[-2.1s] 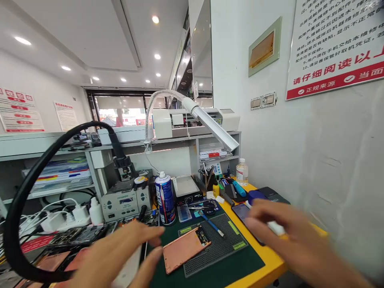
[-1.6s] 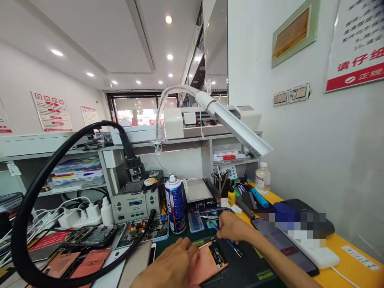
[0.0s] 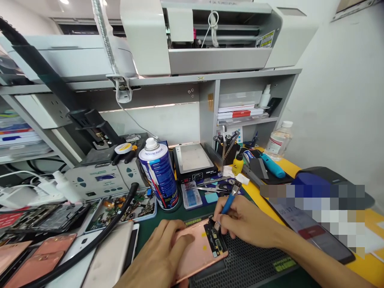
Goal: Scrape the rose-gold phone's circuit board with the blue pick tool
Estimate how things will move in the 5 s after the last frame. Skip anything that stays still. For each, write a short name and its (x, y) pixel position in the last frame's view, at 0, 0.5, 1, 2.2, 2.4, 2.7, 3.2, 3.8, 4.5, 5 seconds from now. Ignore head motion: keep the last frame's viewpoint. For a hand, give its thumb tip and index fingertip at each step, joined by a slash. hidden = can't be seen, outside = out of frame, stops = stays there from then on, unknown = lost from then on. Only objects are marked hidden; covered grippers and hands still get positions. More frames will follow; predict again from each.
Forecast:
rose-gold phone panel with circuit board: (196, 251) (195, 254) (197, 251) (198, 246) (198, 246) (198, 245) (198, 244) (197, 243) stops
blue pick tool: (227, 205) (232, 207) (226, 214) (228, 205) (228, 202) (226, 196) (225, 202) (222, 198) (219, 204) (221, 201)
left hand: (172, 281)/(193, 243) (172, 277)/(198, 238) outside/(191, 269) outside/(183, 282) outside/(185, 279) outside/(183, 282) outside/(191, 272) outside/(190, 273) outside/(189, 274) outside/(189, 276)
right hand: (223, 220)/(218, 224) (226, 224)/(222, 228) (224, 239)/(219, 237) (223, 237)/(218, 235) (221, 233)/(218, 229) (216, 213)/(218, 219) (218, 211)/(211, 191) (215, 197)/(217, 204) (217, 234)/(219, 238) (216, 233)/(218, 234)

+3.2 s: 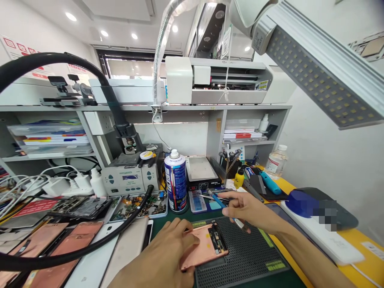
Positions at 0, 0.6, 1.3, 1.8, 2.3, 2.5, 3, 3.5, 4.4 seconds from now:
left hand: (187, 274)/(198, 258) (187, 272)/(197, 259) (188, 275)/(197, 259) (190, 277)/(196, 261) (188, 276)/(195, 259) (190, 277)/(193, 262) (186, 271)/(197, 255) (189, 272)/(199, 246) (189, 270)/(199, 247)
right hand: (222, 210)/(216, 197) (219, 200)/(221, 208) (220, 231)/(222, 235) (219, 229)/(221, 231) (214, 219)/(220, 224) (214, 216)/(219, 222) stops

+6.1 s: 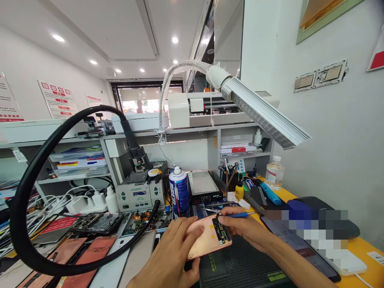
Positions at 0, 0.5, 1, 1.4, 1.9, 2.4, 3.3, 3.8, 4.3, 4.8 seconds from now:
rose-gold phone panel with circuit board: (206, 237) (211, 242) (212, 243) (212, 244) (212, 245) (213, 245) (213, 246) (213, 246) (213, 247) (200, 216)
blue pick tool: (238, 215) (244, 217) (247, 218) (247, 217) (249, 217) (248, 217) (248, 216) (247, 217) (247, 217) (245, 211)
left hand: (189, 257)/(205, 230) (193, 260)/(206, 236) (196, 261)/(207, 240) (196, 261)/(208, 241) (198, 264)/(208, 241) (198, 264)/(207, 241) (199, 266)/(208, 242) (201, 267)/(209, 243) (203, 267)/(210, 242) (187, 226)/(176, 202)
right hand: (218, 218)/(221, 223) (228, 222)/(226, 225) (231, 223)/(230, 229) (231, 223)/(229, 227) (230, 221)/(230, 231) (229, 219)/(232, 232) (228, 220)/(228, 230) (228, 220)/(227, 230) (228, 221)/(227, 231) (224, 213)/(225, 219)

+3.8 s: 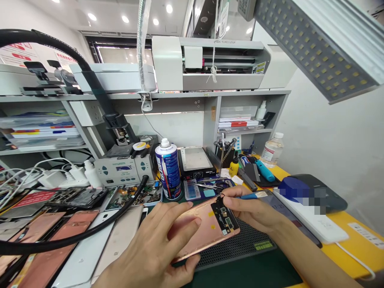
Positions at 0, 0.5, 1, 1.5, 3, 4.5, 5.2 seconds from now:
rose-gold phone panel with circuit board: (203, 226) (203, 228) (190, 194) (185, 187) (167, 205) (159, 205) (163, 208)
blue pick tool: (246, 197) (246, 197) (243, 189) (233, 199) (225, 228) (196, 242) (200, 230)
left hand: (188, 246)/(198, 223) (190, 246)/(200, 223) (174, 205)/(160, 179) (198, 214)/(196, 207) (173, 203)/(182, 189) (154, 192)/(175, 198) (158, 192)/(178, 202)
right hand: (223, 200)/(220, 209) (222, 201)/(220, 210) (218, 192)/(219, 197) (206, 202)/(203, 202) (194, 226)/(195, 231) (177, 237)/(168, 238) (176, 232)/(175, 242)

